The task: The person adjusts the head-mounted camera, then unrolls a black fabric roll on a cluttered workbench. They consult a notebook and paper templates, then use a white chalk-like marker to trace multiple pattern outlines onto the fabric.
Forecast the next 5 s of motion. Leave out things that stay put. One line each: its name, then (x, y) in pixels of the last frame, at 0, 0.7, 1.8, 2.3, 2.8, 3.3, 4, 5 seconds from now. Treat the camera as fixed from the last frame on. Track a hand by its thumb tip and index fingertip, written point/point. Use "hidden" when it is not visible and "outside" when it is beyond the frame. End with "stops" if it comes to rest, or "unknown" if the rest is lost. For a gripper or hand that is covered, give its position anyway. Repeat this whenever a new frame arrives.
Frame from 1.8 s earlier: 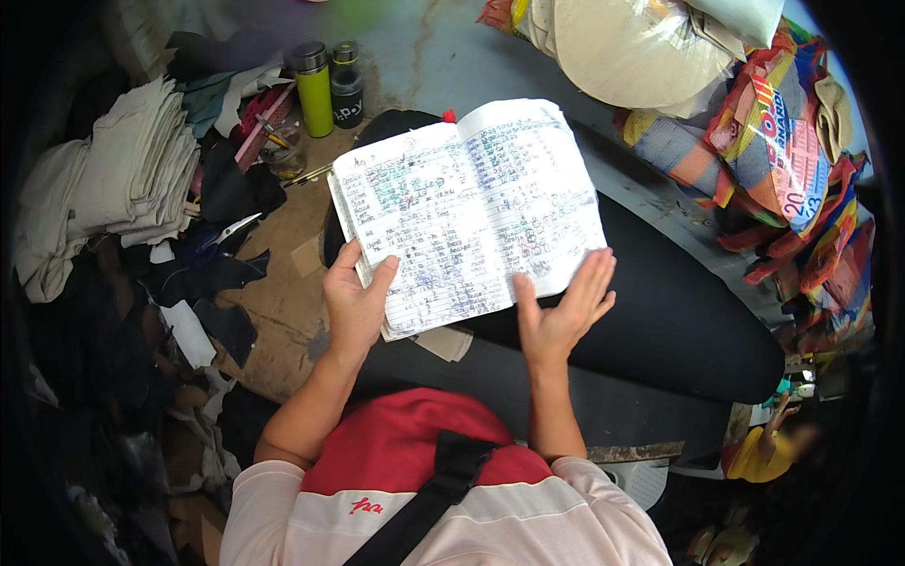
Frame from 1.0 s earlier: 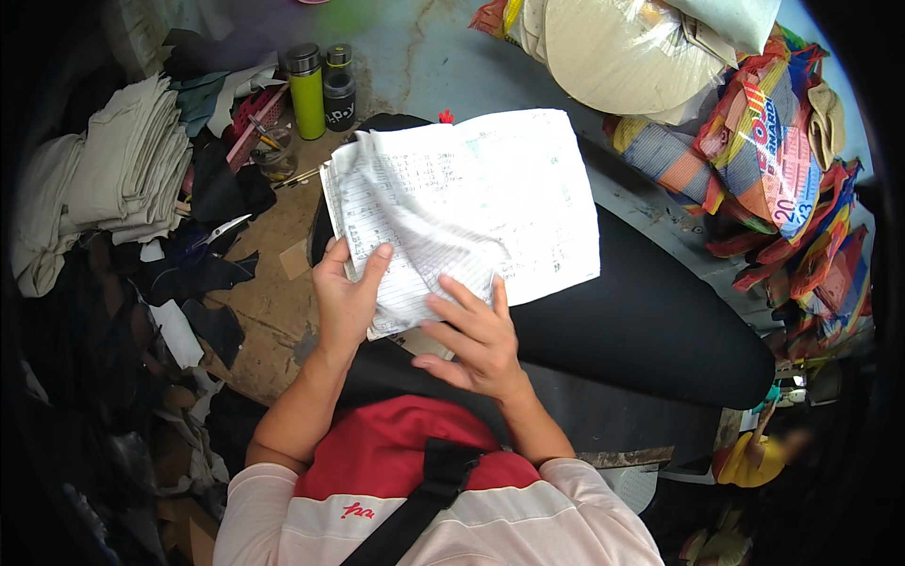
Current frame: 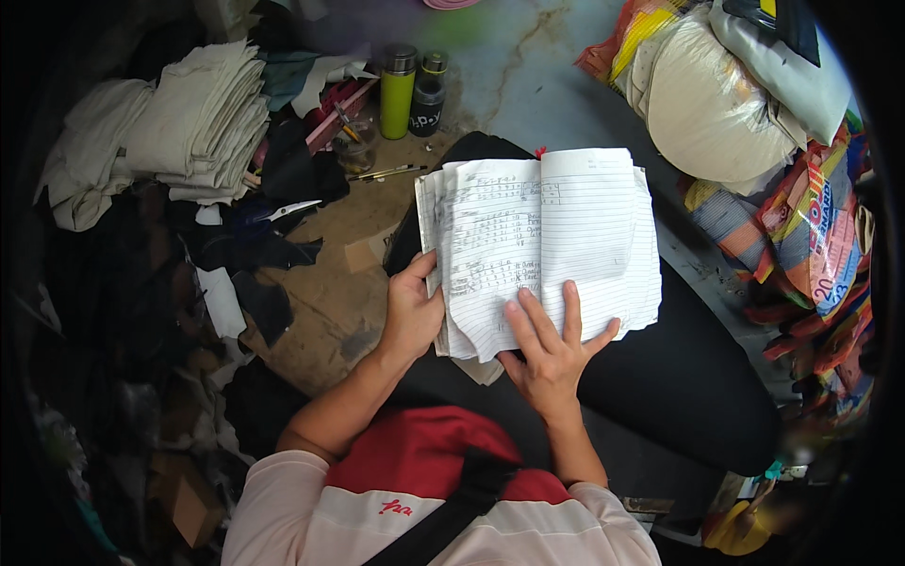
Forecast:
red-covered notebook: (540, 252) (539, 251) (550, 231) (549, 239) (550, 239) (542, 245) (551, 226) (546, 227)
small black fabric scrap: (327, 175) (327, 178) (336, 286) (335, 240) (358, 225) (358, 225) (358, 225) hidden
left hand: (456, 276)/(458, 247) (325, 176)/(305, 153) (336, 267)/(333, 262) (321, 228)/(299, 199) (283, 226)/(280, 209) (348, 413)/(334, 418) (280, 369)/(279, 361) (279, 148)/(267, 148)
right hand: (498, 350)/(505, 305) (497, 348)/(508, 299) (491, 321)/(497, 258) (488, 328)/(499, 264) (481, 333)/(501, 282) (483, 343)/(490, 295) (479, 309)/(493, 274) (485, 309)/(492, 275)

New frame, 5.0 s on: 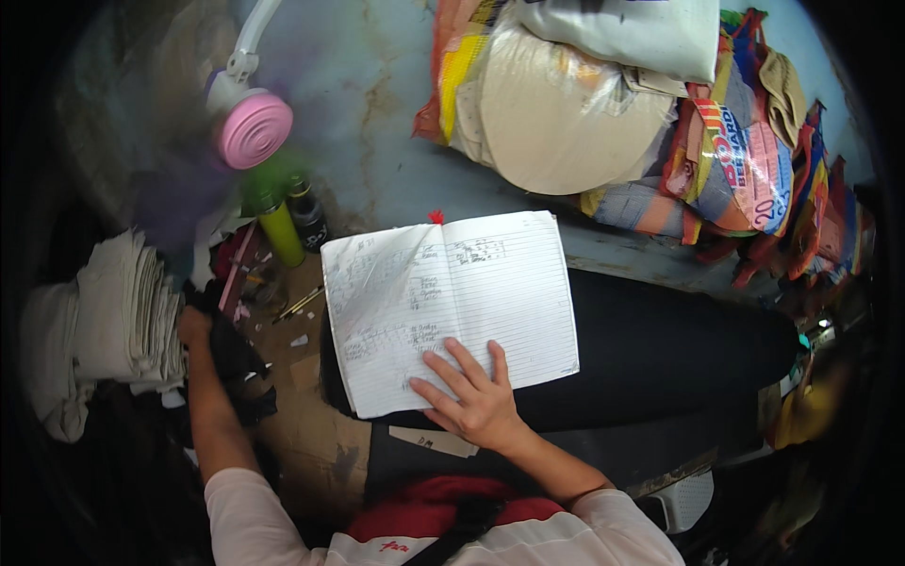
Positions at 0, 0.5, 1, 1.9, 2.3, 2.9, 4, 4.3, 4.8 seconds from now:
left hand: (205, 310)/(194, 312) (310, 354)/(279, 323) (377, 336)/(348, 301) (354, 282)/(355, 286) (348, 296)/(368, 284) (332, 295)/(362, 282) (328, 301)/(357, 288) (324, 303)/(351, 289) (317, 304)/(346, 288)
right hand: (429, 408)/(418, 381) (427, 407)/(412, 381) (455, 411)/(473, 367) (458, 398)/(457, 366) (462, 392)/(461, 360) (441, 408)/(463, 362) (455, 395)/(471, 357) (527, 406)/(578, 352) (537, 329)/(579, 287)

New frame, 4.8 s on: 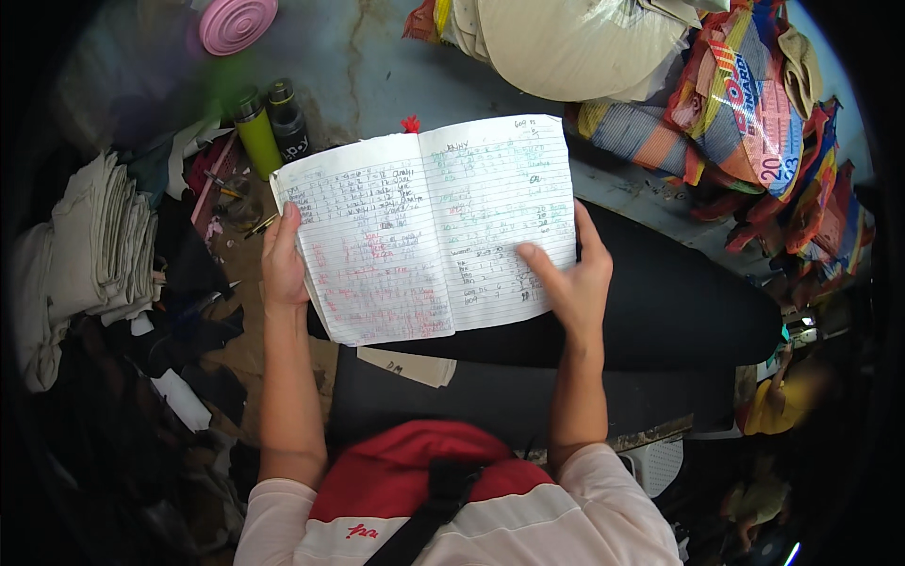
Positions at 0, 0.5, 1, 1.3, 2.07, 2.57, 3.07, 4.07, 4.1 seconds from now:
red-covered notebook: (431, 231) (430, 234) (428, 230) (427, 232) (427, 239) (427, 237) (427, 237) (218, 356) (214, 368)
black fabric roll: (629, 290) (629, 290) (629, 290) (629, 290) (629, 290) (629, 290) (629, 290) (488, 263) (488, 264)
left hand: (286, 204)/(319, 190) (279, 209)/(313, 193) (280, 207)/(309, 189) (275, 210)/(306, 192) (276, 212)/(309, 195) (278, 211)/(311, 192) (281, 208)/(312, 193) (148, 332)/(161, 324) (142, 349)/(153, 341)
right hand: (522, 245)/(571, 207) (534, 229)/(532, 194) (534, 227)/(524, 191) (533, 233)/(522, 196) (534, 236)/(523, 200) (534, 234)/(522, 200) (534, 233)/(522, 199) (590, 253)/(617, 243) (596, 263)/(623, 254)

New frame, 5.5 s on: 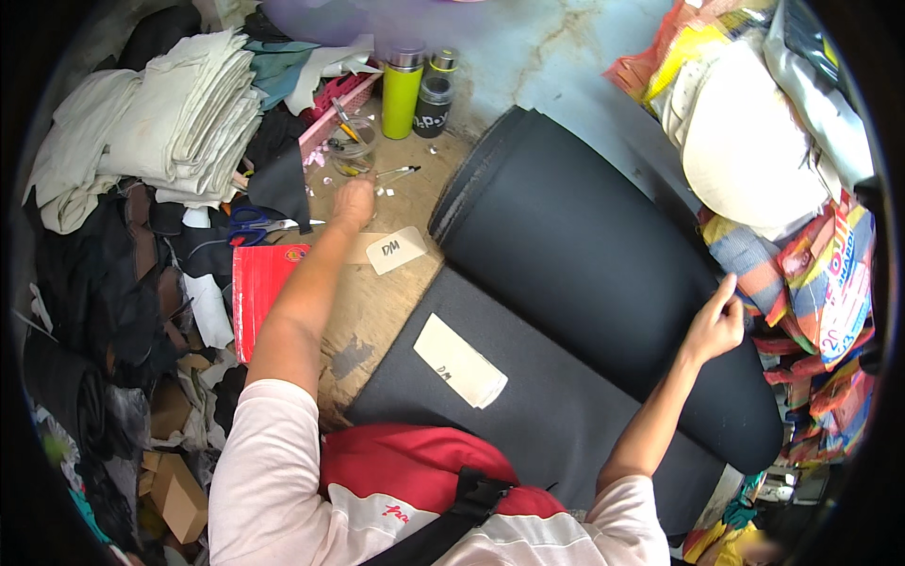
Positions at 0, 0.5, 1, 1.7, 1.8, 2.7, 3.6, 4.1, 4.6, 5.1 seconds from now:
red-covered notebook: (263, 290) (263, 290) (263, 290) (287, 356) (320, 374) (321, 297) stops
blue-handled scissors: (271, 225) (271, 225) (292, 245) (322, 235) stops
pink zip pencil pouch: hidden hidden hidden hidden hidden hidden hidden hidden (257, 185) (259, 158)
black fabric offcut: (280, 184) (280, 184) (280, 184) (280, 184) (280, 184) (280, 184) (268, 144) (309, 140) (311, 133) (311, 133)
thin pen with black tip: (393, 173) (378, 196) stops
left hand: (365, 189)/(371, 178) (322, 226)/(328, 207) (301, 258)/(312, 250) (359, 340)/(323, 307) (401, 368)/(376, 330) (449, 270)/(442, 255) (285, 182)/(281, 161) (293, 125)/(283, 124) (279, 153)/(261, 156) (264, 167)/(266, 163)
right hand: (725, 270)/(713, 296) (681, 216)/(684, 244) (680, 214)/(683, 245) (681, 215)/(683, 244) (681, 216)/(684, 246) (666, 239)/(674, 257) (664, 259)/(669, 279) stops

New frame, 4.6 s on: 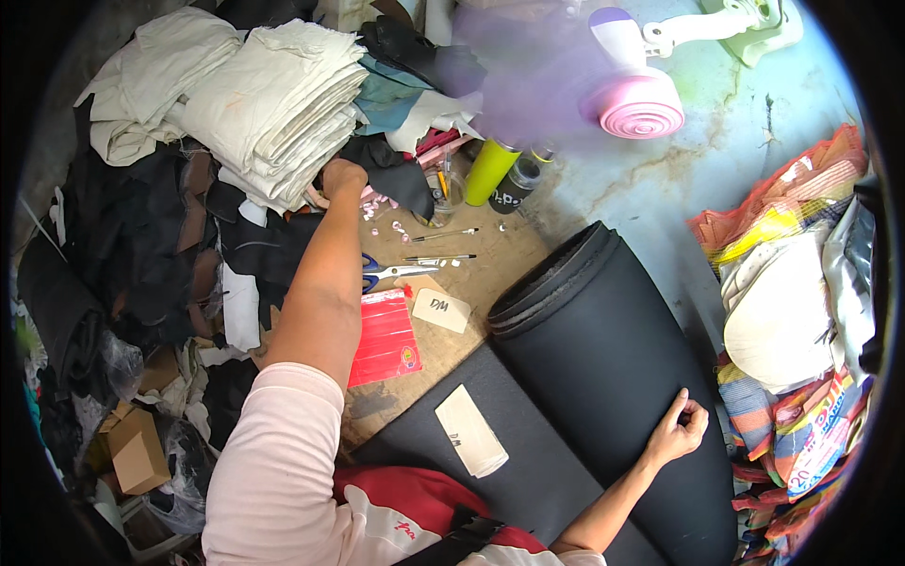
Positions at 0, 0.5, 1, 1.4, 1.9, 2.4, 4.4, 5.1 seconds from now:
black fabric roll: (622, 382) (624, 374) (619, 374) (584, 396) stops
pink zip pencil pouch: (320, 195) (337, 177) (378, 210) (427, 485) (478, 458) (461, 470) (467, 481) (466, 478)
left hand: (352, 173)/(332, 168) (339, 188)/(342, 184) (354, 154)/(372, 143) (436, 452)/(472, 439) (448, 483)/(438, 464) (431, 494)/(432, 493) (433, 462)/(459, 451) (444, 471)/(475, 448)
right hand: (686, 391)/(683, 408) (683, 390)/(680, 408) (682, 390)/(680, 407) (440, 468)/(473, 415) (486, 462)/(479, 469) (434, 512)/(447, 489) (482, 511)/(487, 492) (477, 484)/(483, 475)

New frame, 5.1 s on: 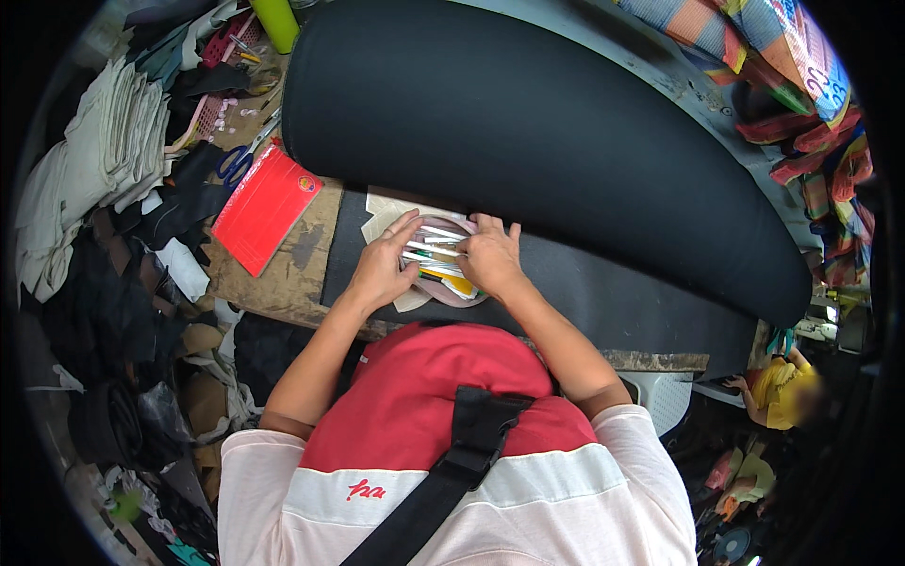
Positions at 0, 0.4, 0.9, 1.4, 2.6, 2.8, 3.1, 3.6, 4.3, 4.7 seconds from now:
black fabric roll: (544, 134) (544, 134) (544, 134) (544, 134) (544, 134) (544, 134) (544, 134) (544, 134) (571, 93) (569, 109)
pink zip pencil pouch: (443, 260) (451, 263) (452, 264) (440, 255) (463, 262) (463, 248) (465, 281) (166, 109) (175, 133) (175, 133)
white marker pen: hidden (499, 214) (522, 262) (529, 259) (550, 273) (592, 294) (593, 287) (702, 262) (691, 144) (691, 144)
left hand: (408, 263)/(420, 220) (410, 264)/(417, 224) (436, 280)/(431, 266) (505, 288)/(511, 279) (418, 235)/(418, 235) (379, 232)/(369, 220) (428, 305)/(451, 259) (148, 151)/(139, 143) (348, 99)/(309, 73) (347, 79)/(327, 71)
right hand: (464, 261)/(465, 250) (498, 234)/(488, 229) (507, 292)/(524, 284) (500, 302)/(512, 287) (529, 282)/(534, 282) (532, 290)/(549, 293) (479, 311)/(504, 280) (706, 229)/(708, 212) (690, 112)/(713, 128) (681, 114)/(709, 126)

